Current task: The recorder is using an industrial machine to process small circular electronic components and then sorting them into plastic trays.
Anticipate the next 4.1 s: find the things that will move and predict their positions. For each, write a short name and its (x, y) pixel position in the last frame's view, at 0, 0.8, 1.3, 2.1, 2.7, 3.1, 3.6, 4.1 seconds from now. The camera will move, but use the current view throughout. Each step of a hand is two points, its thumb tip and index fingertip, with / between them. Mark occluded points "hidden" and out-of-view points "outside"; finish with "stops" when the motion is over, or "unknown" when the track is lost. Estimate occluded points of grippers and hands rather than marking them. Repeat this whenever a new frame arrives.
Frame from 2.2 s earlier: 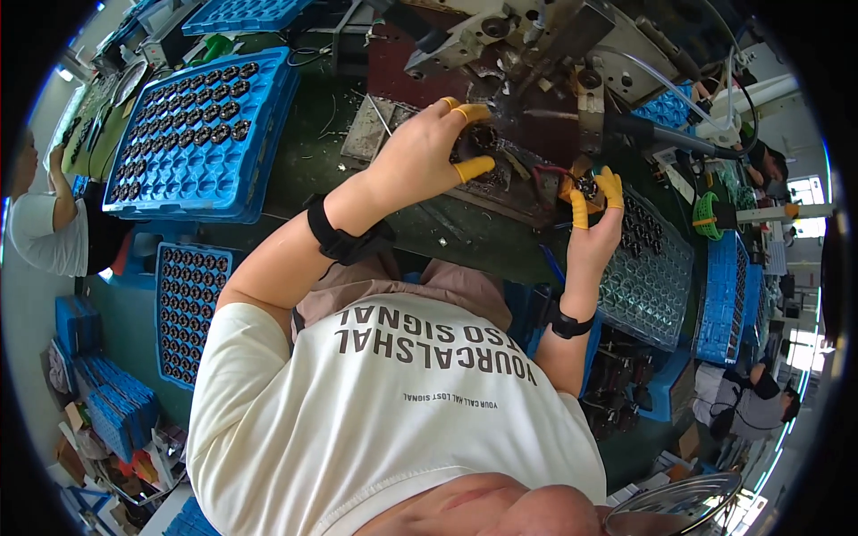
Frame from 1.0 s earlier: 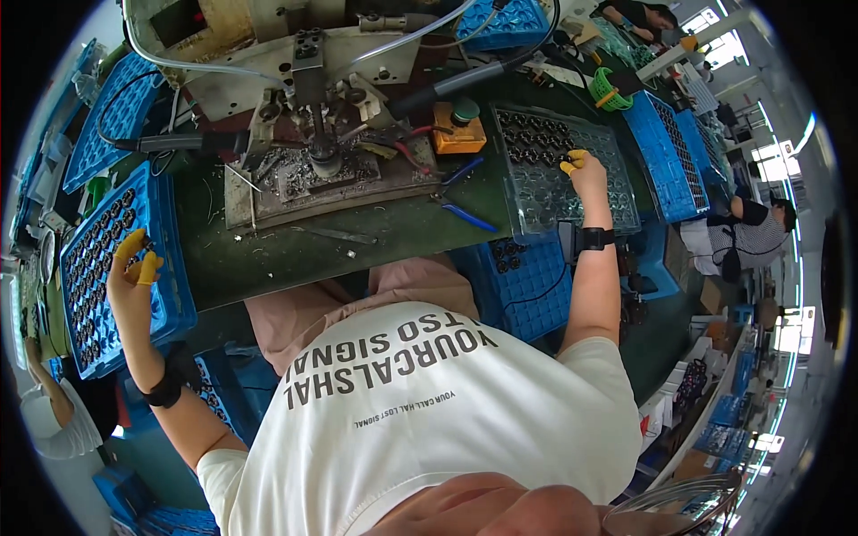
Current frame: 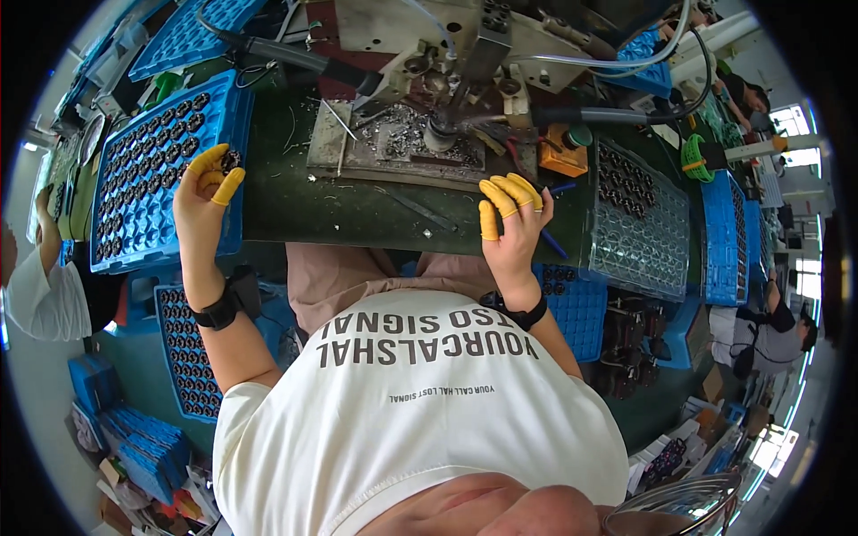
black ring-shaped coil component: (441, 126) (441, 126) (448, 121) (475, 121) (555, 168) (569, 155) (596, 159) (650, 217)
black ring-shaped coil component: (229, 161) (238, 164) (243, 166) (290, 144) (446, 121) stops
black ring-shaped coil component: hidden hidden hidden hidden hidden hidden (183, 168) (209, 155)
left hand: (238, 173)/(224, 148) (246, 177)/(234, 153) (250, 178)/(237, 151) (302, 159)/(292, 125) (453, 139)/(449, 103) (414, 153)/(404, 103) (192, 171)/(185, 154) (203, 173)/(194, 146)
right hand: (485, 203)/(488, 187) (483, 205)/(485, 192) (443, 142)/(474, 111) (458, 139)/(487, 110) (538, 176)/(565, 158) (558, 157)/(580, 140) (591, 167)/(607, 152) (644, 217)/(655, 212)

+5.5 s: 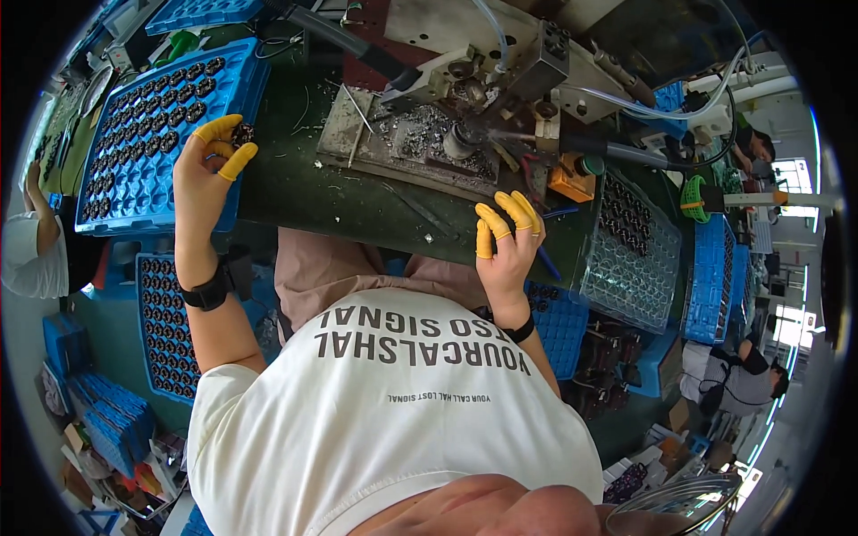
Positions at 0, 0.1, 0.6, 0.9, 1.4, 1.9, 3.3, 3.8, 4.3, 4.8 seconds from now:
black ring-shaped coil component: (464, 133) (464, 133) (464, 133) (464, 133) (470, 130) (471, 131) (582, 184) (604, 187) (599, 234) (605, 236)
black ring-shaped coil component: (243, 134) (245, 136) (248, 136) (249, 138) (253, 141) (254, 140) (468, 134) stops
black ring-shaped coil component: hidden hidden hidden hidden hidden hidden hidden hidden (152, 145) (198, 127)
left hand: (250, 150)/(237, 119) (252, 150)/(240, 121) (255, 151)/(244, 123) (258, 152)/(247, 123) (260, 156)/(250, 126) (261, 154)/(252, 123) (463, 161)/(452, 94) (179, 142)/(168, 121) (166, 140)/(158, 127) (199, 134)/(189, 113)
right hand: (482, 223)/(484, 209) (481, 224)/(483, 211) (484, 223)/(488, 211) (473, 170)/(499, 150) (452, 141)/(487, 122) (453, 139)/(493, 119) (565, 180)/(595, 168) (598, 195)/(614, 179) (593, 237)/(609, 229) (599, 241)/(614, 230)

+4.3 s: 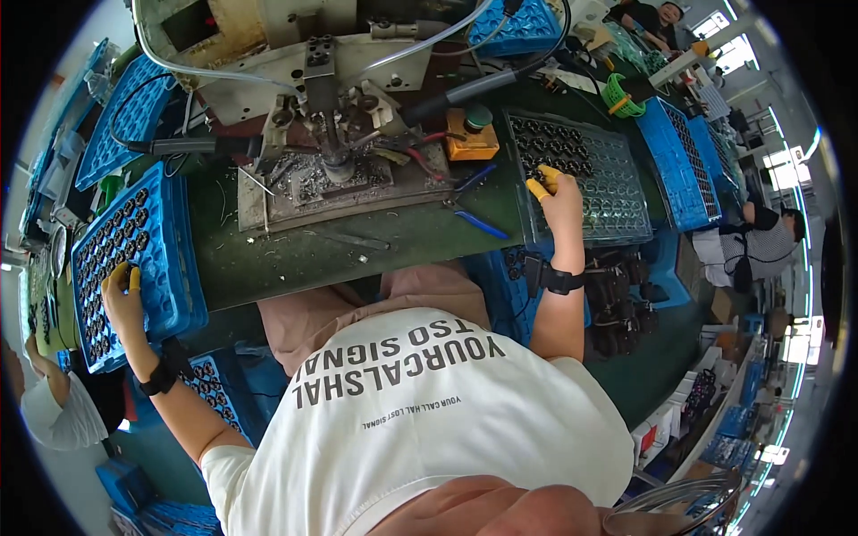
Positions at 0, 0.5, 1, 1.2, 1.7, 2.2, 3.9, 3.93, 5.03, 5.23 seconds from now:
black ring-shaped coil component: (337, 158) (337, 158) (337, 158) (337, 158) (337, 158) (337, 158) (351, 147) (359, 148) (456, 153) (454, 144)
black ring-shaped coil component: (123, 280) (151, 250) (159, 248) (159, 249) (169, 243) (170, 248) (291, 164) (304, 158) (337, 152) (339, 154)
left hand: (133, 271)/(122, 263) (153, 257)/(139, 243) (165, 259)/(149, 243) (167, 257)/(150, 241) (178, 252)/(161, 233) (182, 255)/(164, 237) (285, 183)/(271, 153) (308, 173)/(295, 142) (342, 167)/(319, 138) (340, 174)/(316, 137)
right hand: (534, 183)/(546, 168) (538, 183)/(547, 165) (416, 217)/(410, 203) (417, 217)/(412, 201) (421, 214)/(417, 197) (418, 205)/(415, 190) (342, 166)/(359, 130) (347, 166)/(364, 130) (437, 163)/(461, 137) (439, 155)/(460, 129)

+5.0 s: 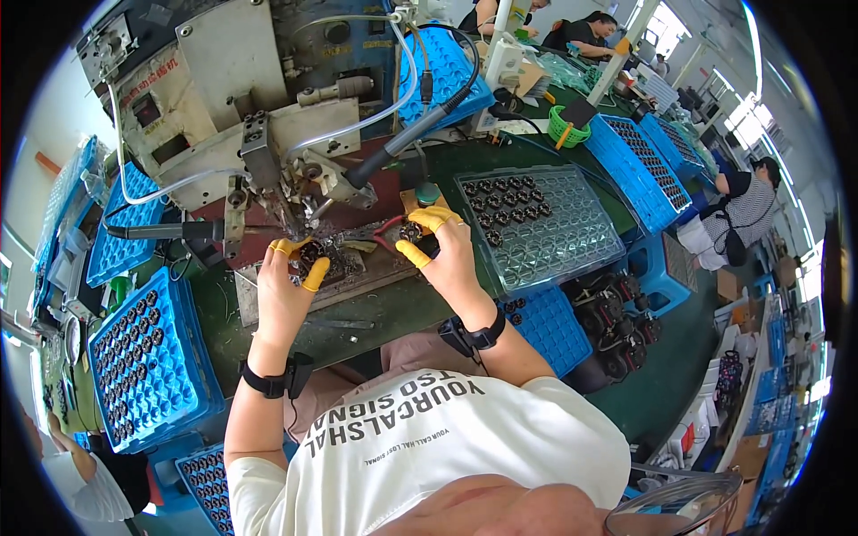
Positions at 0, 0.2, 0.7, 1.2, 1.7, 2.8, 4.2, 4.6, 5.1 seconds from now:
black ring-shaped coil component: (412, 233) (409, 226) (413, 225) (524, 236) hidden (508, 237) (479, 245) stops
black ring-shaped coil component: hidden hidden hidden hidden (135, 383) (154, 362) (200, 350) stops
left hand: (321, 264)/(297, 241) (319, 270)/(293, 242) (154, 365)/(145, 357) (148, 389)/(141, 382) (140, 378)/(134, 370) (164, 370)/(145, 350) (210, 355)/(192, 338) stops
right hand: (401, 245)/(415, 217) (402, 237)/(414, 210) (406, 236)/(420, 214) (507, 240)/(517, 224) (527, 239)/(525, 217) (504, 240)/(512, 225) (316, 267)/(323, 237) stops

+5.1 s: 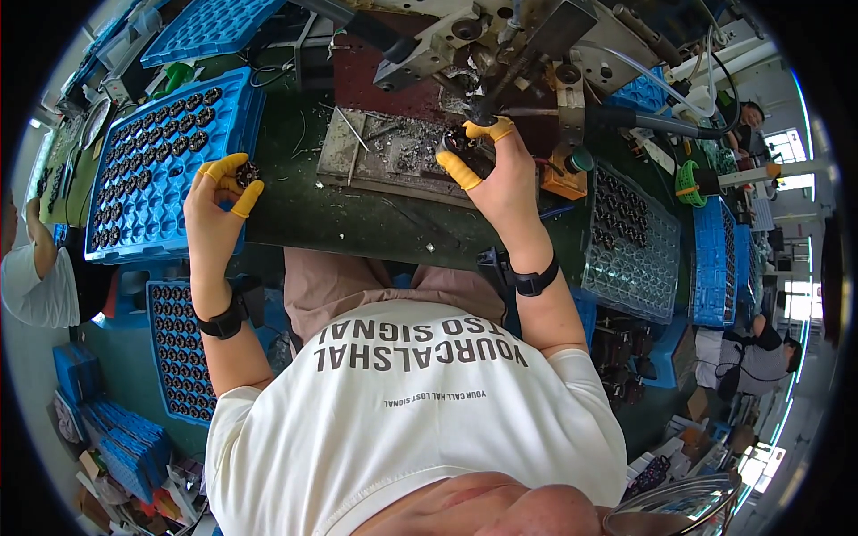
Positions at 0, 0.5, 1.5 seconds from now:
black ring-shaped coil component: (459, 142) (465, 140) (565, 171)
black ring-shaped coil component: (247, 174) (259, 169) (452, 138)
left hand: (256, 188)/(243, 159) (265, 180)/(253, 148) (454, 166)/(444, 110)
right hand: (441, 160)/(475, 125) (452, 155)/(481, 123) (549, 176)/(577, 161)

